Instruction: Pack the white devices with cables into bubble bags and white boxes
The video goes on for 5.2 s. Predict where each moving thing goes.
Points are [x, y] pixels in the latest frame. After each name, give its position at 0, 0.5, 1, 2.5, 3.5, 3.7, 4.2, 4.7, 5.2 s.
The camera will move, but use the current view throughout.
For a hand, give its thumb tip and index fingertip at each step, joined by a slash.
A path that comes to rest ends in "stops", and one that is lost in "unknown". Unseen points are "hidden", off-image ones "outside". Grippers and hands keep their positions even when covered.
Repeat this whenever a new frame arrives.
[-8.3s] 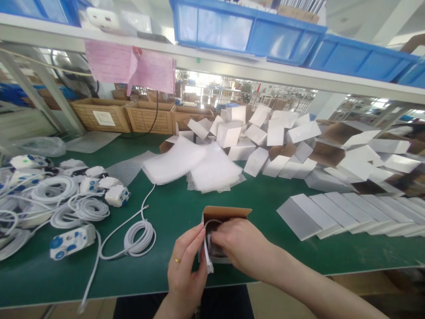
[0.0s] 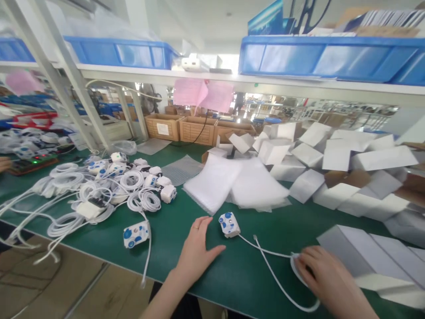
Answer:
white and blue device with cable: [229, 225] [237, 214] [235, 216] [231, 217] [245, 236] [246, 239] [239, 225] [240, 223] [238, 216]
left hand: [217, 242]/[212, 219] [243, 217]/[235, 210] [238, 208]/[233, 212] [235, 206]/[231, 214] [246, 249]/[253, 226] [245, 248]/[251, 225] [236, 229]/[242, 212] [237, 228]/[243, 210] [239, 205]/[245, 220]
right hand: [291, 254]/[300, 270] [236, 218]/[238, 210] [240, 216]/[238, 208] [239, 218]/[238, 211] [248, 201]/[244, 220] [257, 202]/[244, 206] [240, 231]/[238, 212] [243, 230]/[241, 211] [244, 225]/[245, 209]

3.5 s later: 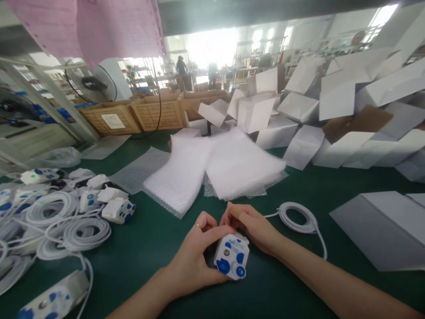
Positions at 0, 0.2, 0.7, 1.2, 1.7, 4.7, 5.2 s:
white and blue device with cable: [232, 256] [235, 260] [221, 235] [222, 232] [217, 225] hidden hidden
left hand: [237, 274]/[241, 235] [235, 275]/[238, 237] [219, 242]/[222, 217] [219, 242]/[223, 214] [211, 213]/[228, 228] unknown
right hand: [225, 200]/[227, 228] [238, 199]/[224, 206] [223, 249]/[217, 217] [227, 247]/[220, 215] [227, 239]/[224, 212] unknown

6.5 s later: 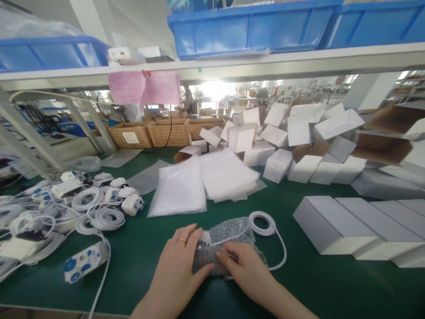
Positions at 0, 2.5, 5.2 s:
white and blue device with cable: [209, 245] [291, 257] [206, 249]
clear bubble bag: [227, 244] [292, 255] [207, 235]
white cardboard box: [278, 166] [225, 243] [216, 232]
left hand: [200, 256]/[203, 233] [207, 279]/[204, 239] [187, 274]/[209, 286]
right hand: [218, 252]/[226, 270] [273, 281]/[272, 236] [221, 238]/[227, 252]

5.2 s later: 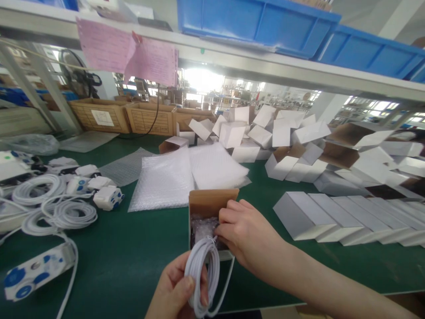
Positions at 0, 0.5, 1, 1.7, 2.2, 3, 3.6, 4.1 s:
white and blue device with cable: [204, 244] [218, 236] [210, 229] [196, 213] [192, 214] [177, 241] [178, 239] [180, 239]
clear bubble bag: [205, 229] [201, 231] [201, 231] [191, 222] [191, 221] [170, 243] [175, 242] [169, 244]
white cardboard box: [212, 225] [214, 225] [214, 225] [191, 213] [186, 208] [182, 234] stops
left hand: [193, 273]/[208, 281] [241, 270]/[239, 261] [169, 268]/[178, 252] [184, 219]/[190, 217] [183, 234]/[181, 245] [153, 241]/[156, 222] stops
right hand: [218, 231]/[224, 244] [236, 256]/[238, 257] [237, 225]/[226, 219] [215, 213]/[215, 217] [205, 215]/[207, 223] [181, 306]/[194, 309] [204, 210]/[202, 206] [196, 219]/[187, 228]

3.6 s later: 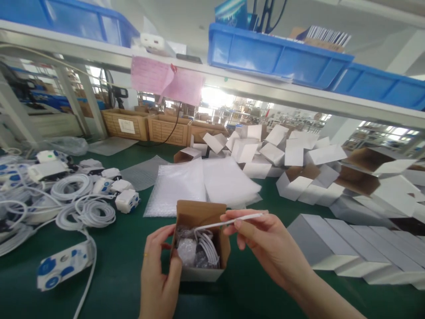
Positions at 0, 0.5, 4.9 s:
white cardboard box: [201, 243] [200, 244] [349, 248]
right hand: [229, 223]/[224, 219] [213, 230]/[203, 239] [235, 206]/[232, 192]

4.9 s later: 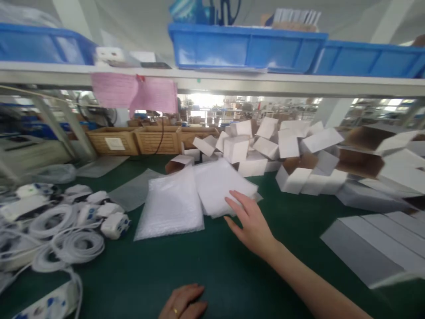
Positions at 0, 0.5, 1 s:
stack of bubble bags: [171, 205] [163, 203] hidden
right hand: [229, 215]/[224, 200] [179, 205]/[173, 207] unknown

